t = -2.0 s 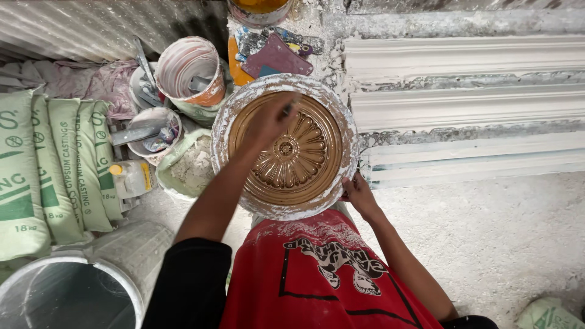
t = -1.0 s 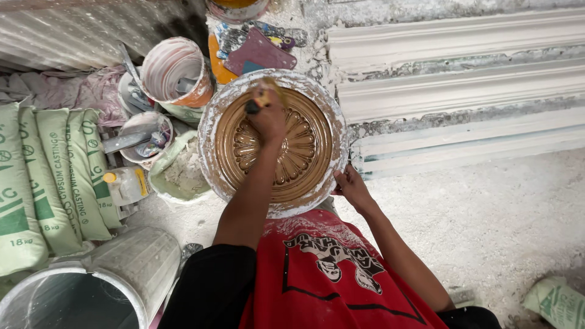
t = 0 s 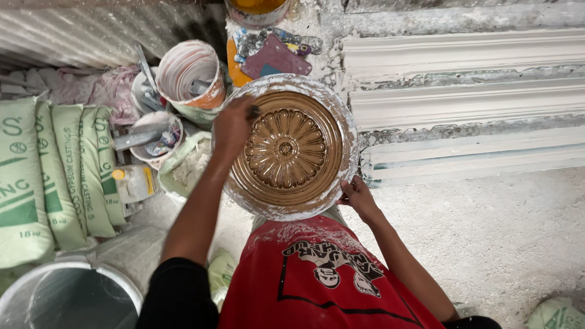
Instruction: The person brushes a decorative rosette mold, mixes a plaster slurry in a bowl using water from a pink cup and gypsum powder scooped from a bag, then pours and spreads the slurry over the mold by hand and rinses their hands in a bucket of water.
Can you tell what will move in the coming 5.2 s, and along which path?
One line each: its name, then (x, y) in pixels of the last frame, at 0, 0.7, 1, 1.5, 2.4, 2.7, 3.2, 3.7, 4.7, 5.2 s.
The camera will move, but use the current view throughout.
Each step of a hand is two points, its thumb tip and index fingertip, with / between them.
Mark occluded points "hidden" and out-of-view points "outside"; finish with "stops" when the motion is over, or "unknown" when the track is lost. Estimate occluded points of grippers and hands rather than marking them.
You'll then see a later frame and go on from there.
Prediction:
wooden-handled paintbrush: (250, 111) (278, 176) (233, 114) (256, 31) outside stops
plaster-coated orange mixing bucket: (191, 74) (191, 74) (191, 74) (191, 74) (191, 74) (191, 74) (147, 63) (190, 70) (192, 74) (268, 78)
small gray rectangular scoop: (198, 87) (198, 87) (198, 87) (198, 87) (198, 87) (198, 87) (153, 74) (183, 83) (341, 5) (333, 15)
left hand: (254, 114)/(255, 96) (286, 191)/(287, 189) (244, 113)/(243, 100) (245, 13)/(254, 18) (191, 62)/(179, 55) (190, 92)/(197, 103) (163, 108)/(164, 113) (188, 145)/(187, 153) (192, 144)/(188, 145) (243, 145)/(242, 146)
right hand: (343, 179)/(344, 187) (340, 183)/(339, 188) (342, 181)/(340, 186) (355, 191)/(357, 196) (363, 148)/(357, 161) (329, 154)/(328, 142) (270, 117)/(270, 112) (224, 101)/(208, 97) (339, 30)/(342, 32) (362, 66)/(357, 56)

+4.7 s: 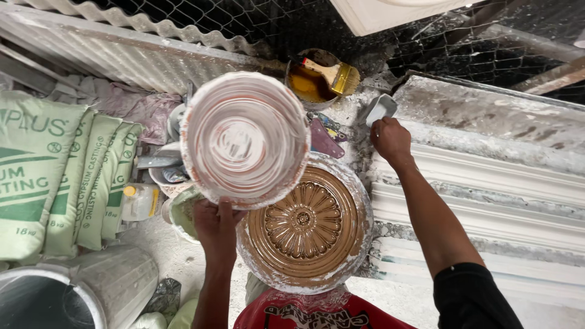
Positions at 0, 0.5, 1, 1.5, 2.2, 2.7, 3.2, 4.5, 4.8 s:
plaster-coated orange mixing bucket: (245, 140) (311, 163) (520, 297) outside outside outside outside outside outside
left hand: (226, 199)/(221, 199) (271, 213)/(269, 212) (435, 293)/(425, 291) outside outside outside outside outside outside
right hand: (373, 128)/(376, 130) (391, 168)/(387, 156) outside/(499, 318) outside outside outside outside outside outside

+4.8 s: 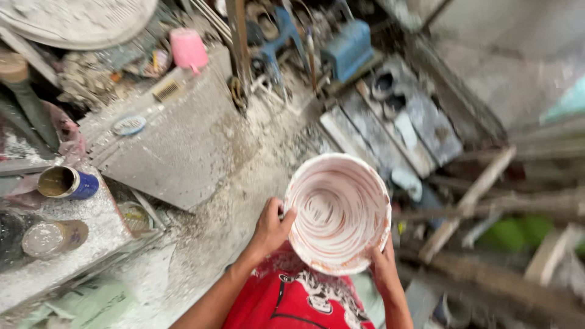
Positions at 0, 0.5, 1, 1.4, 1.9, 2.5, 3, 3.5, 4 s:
plaster-coated orange mixing bucket: (337, 214) (389, 60) outside (408, 39) (388, 111) (276, 152) (272, 142) stops
pink plastic cup with handle: (188, 49) (188, 49) (188, 49) (188, 49) (188, 49) (188, 49) (188, 49) (188, 49) (249, 129)
left hand: (295, 211)/(282, 211) (334, 111)/(324, 118) (346, 56)/(337, 72) (375, 120)/(377, 132) (398, 146)/(402, 151) (292, 172)/(294, 175) (264, 150)/(262, 154) (191, 80)/(181, 60) (277, 127)/(267, 127)
right hand: (369, 248)/(379, 223) (407, 114)/(403, 97) (360, 42)/(337, 34) (365, 47)/(333, 53) (374, 83)/(352, 93) (289, 117)/(281, 117) (293, 110)/(283, 113) (285, 87)/(276, 83) (273, 89)/(266, 84)

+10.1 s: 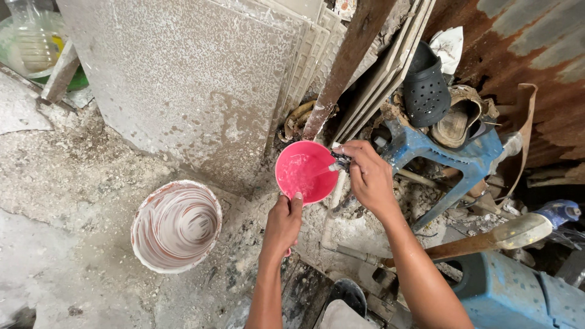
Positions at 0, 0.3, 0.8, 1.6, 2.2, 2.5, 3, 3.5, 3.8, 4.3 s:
pink plastic cup with handle: (307, 172) (308, 173) (308, 174) (305, 183) stops
left hand: (298, 195)/(300, 211) (300, 196)/(302, 211) (298, 198)/(300, 211) (294, 203)/(298, 218) stops

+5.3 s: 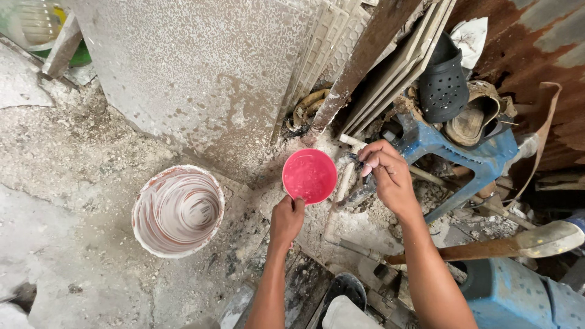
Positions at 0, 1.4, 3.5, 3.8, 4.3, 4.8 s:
plaster-coated orange mixing bucket: (178, 211) (178, 211) (178, 211) (178, 211) (169, 217) (113, 183)
pink plastic cup with handle: (309, 176) (145, 223) outside outside stops
left hand: (299, 197)/(300, 210) (166, 243)/(160, 255) outside (185, 141)/(175, 111) (103, 218)/(77, 216) outside
right hand: (374, 163)/(367, 173) (232, 227)/(232, 222) (316, 191)/(305, 185) (257, 211)/(257, 210) (202, 226)/(204, 219) (211, 189)/(210, 176)

